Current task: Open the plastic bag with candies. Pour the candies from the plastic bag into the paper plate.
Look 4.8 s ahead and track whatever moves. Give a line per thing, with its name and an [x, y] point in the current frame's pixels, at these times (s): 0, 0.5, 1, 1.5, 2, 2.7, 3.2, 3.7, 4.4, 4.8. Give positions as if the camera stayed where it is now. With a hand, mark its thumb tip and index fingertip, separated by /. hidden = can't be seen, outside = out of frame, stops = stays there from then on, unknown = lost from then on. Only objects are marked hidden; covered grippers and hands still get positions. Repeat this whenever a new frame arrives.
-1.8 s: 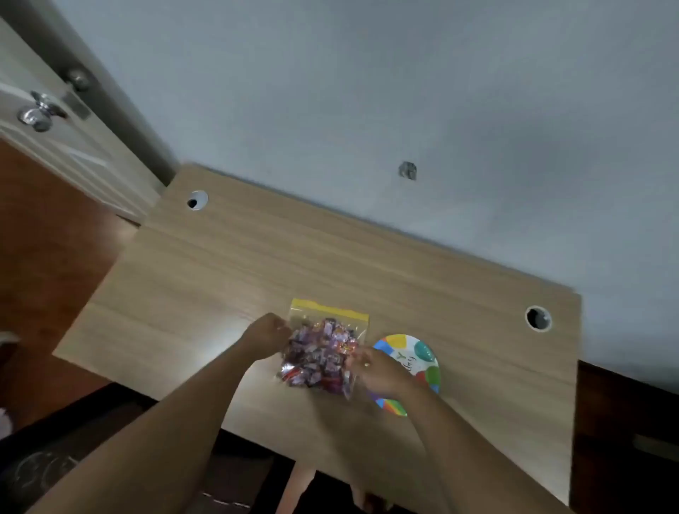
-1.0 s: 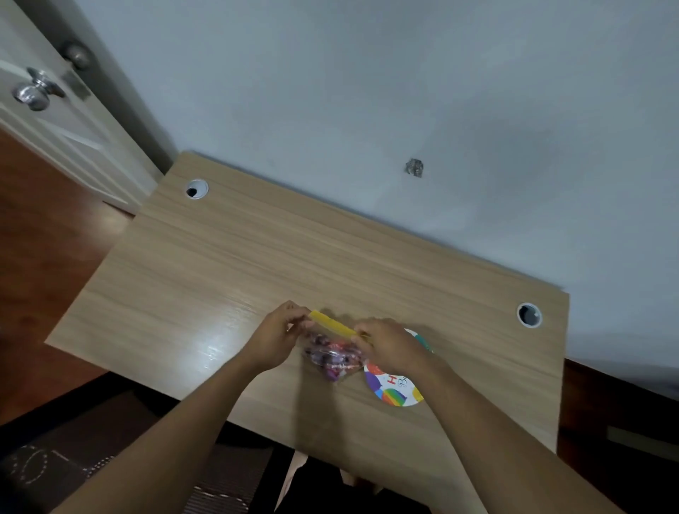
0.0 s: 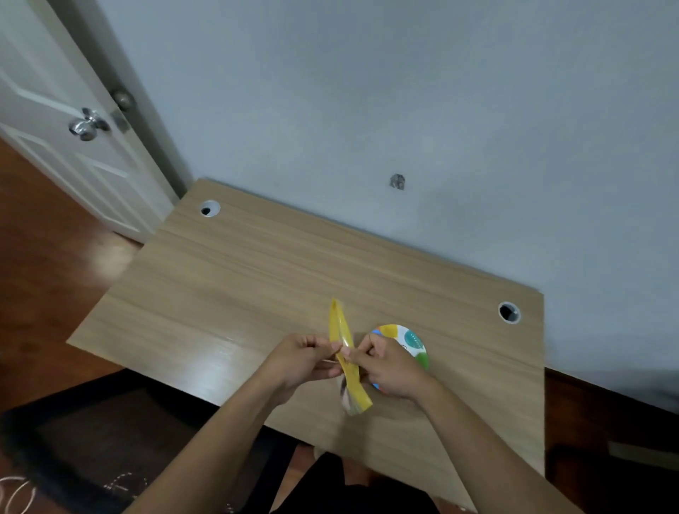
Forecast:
clear zip bag with yellow seal: [349, 358] [356, 362] [365, 359] [379, 373] [404, 348] [391, 375] [388, 401] [387, 405] [388, 415] [389, 415]
pile of wrapped candies: [362, 331] [381, 376] [403, 391] [429, 418] [442, 388] [434, 401] [424, 405] [428, 403] [430, 410] [439, 409]
left hand: [339, 346]/[342, 355] [335, 351]/[347, 362] [314, 351]/[310, 358] [341, 378]/[361, 328] [376, 334]/[386, 345] [374, 336]/[377, 346] [394, 362]/[387, 367] [389, 369]/[388, 388] [385, 377]/[391, 399] [381, 384]/[388, 399]
right hand: [346, 353]/[363, 358] [370, 353]/[380, 363] [411, 343]/[416, 342] [398, 343]/[412, 346] [471, 320]/[439, 333] [420, 368]/[407, 377] [405, 403]/[401, 400] [408, 412]/[399, 406] [408, 421]/[400, 420] [413, 420]/[407, 421]

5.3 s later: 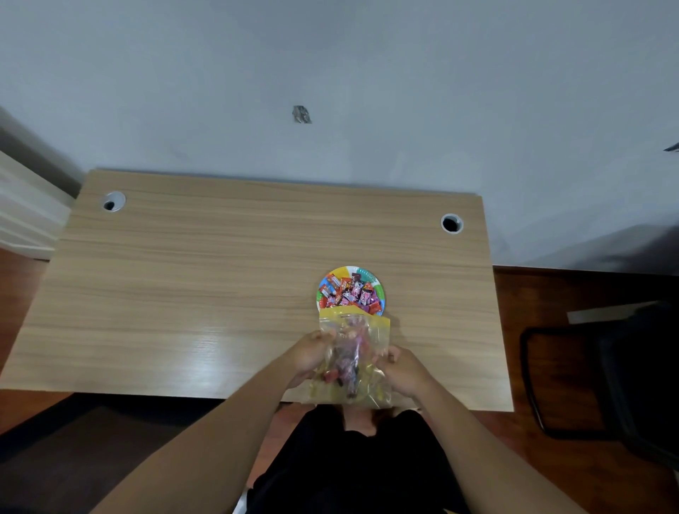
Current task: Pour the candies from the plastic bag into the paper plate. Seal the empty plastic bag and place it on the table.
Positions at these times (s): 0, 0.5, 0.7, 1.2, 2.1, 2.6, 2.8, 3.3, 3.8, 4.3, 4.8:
clear zip bag with yellow seal: [352, 357] [349, 358] [349, 358] [348, 354] [352, 286] [341, 272] [335, 278] [329, 264] [318, 268] [313, 266] [292, 251]
left hand: [337, 331]/[341, 336] [330, 333]/[335, 342] [328, 333]/[331, 341] [324, 331]/[331, 337] [313, 279]/[314, 281] [293, 258]/[298, 253] [294, 251]/[298, 253] [310, 246]/[311, 241] [298, 247]/[298, 247] [286, 242]/[281, 245] [242, 229]/[237, 236]
right hand: [374, 357]/[375, 363] [374, 362]/[374, 365] [376, 362]/[379, 366] [373, 357]/[379, 362] [375, 316]/[385, 318] [374, 281]/[374, 282] [365, 289]/[370, 279] [311, 253]/[321, 251] [301, 252]/[323, 259] [295, 250]/[317, 253] [311, 247]/[333, 251]

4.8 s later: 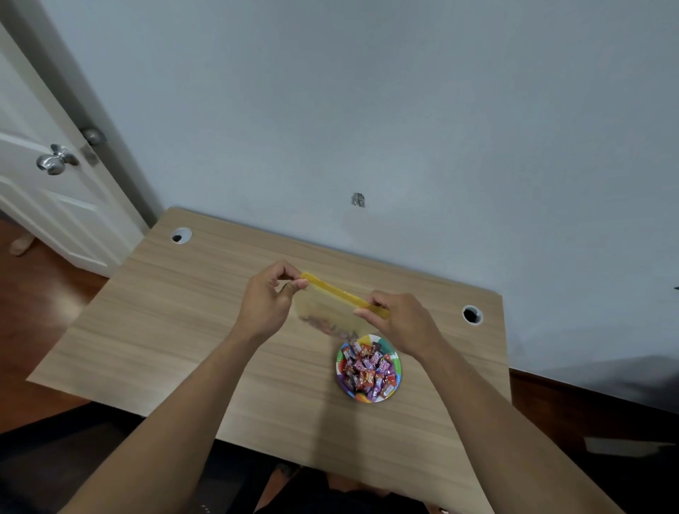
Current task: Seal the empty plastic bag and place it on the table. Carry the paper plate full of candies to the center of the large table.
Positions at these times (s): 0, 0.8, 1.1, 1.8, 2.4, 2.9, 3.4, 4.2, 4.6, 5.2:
clear zip bag with yellow seal: [333, 308] [302, 316] [292, 327] [281, 345] [289, 319] [284, 322] [284, 322] [284, 322] [284, 322] hidden
colorful paper plate: [368, 369] [368, 369] [368, 369] [368, 369] [368, 369] [368, 369] [369, 369] [437, 405] [545, 509] outside
pile of wrapped candies: [367, 370] [367, 370] [367, 370] [367, 370] [367, 370] [367, 370] [369, 370] [436, 407] [546, 513] outside
left hand: [304, 281]/[299, 286] [253, 297]/[252, 301] [240, 310]/[239, 314] [238, 320]/[238, 323] [253, 306]/[252, 302] [324, 352]/[326, 351] [338, 366]/[338, 360] [404, 388]/[405, 383] [506, 474]/[508, 470] outside
right hand: [357, 308]/[373, 315] [328, 314]/[350, 320] [314, 325]/[341, 325] [312, 343]/[325, 350] [363, 335]/[361, 336] [413, 379]/[411, 381] [400, 383]/[399, 386] [475, 432]/[472, 436] outside outside

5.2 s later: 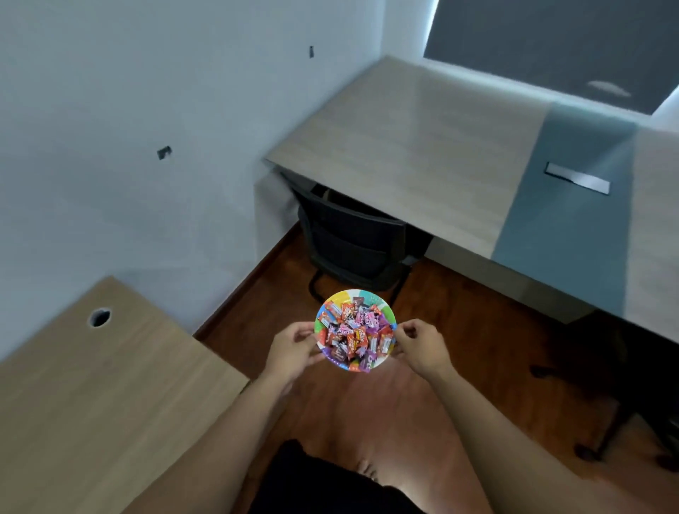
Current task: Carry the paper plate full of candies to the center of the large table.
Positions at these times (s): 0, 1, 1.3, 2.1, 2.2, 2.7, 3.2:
colorful paper plate: [355, 330] [518, 257] [539, 238] [594, 191] [595, 186] [598, 164] [592, 165]
pile of wrapped candies: [354, 333] [510, 270] [528, 252] [578, 207] [580, 201] [585, 180] [579, 180]
left hand: [319, 335]/[321, 329] [490, 240]/[492, 238] [512, 220]/[512, 220] [569, 182]/[566, 182] [569, 177]/[568, 177] [574, 154]/[574, 156] [566, 158]/[567, 160]
right hand: [395, 327]/[396, 333] [553, 277]/[552, 284] [571, 255]/[568, 263] [628, 201]/[624, 208] [628, 195]/[624, 202] [627, 174]/[623, 182] [617, 172]/[613, 177]

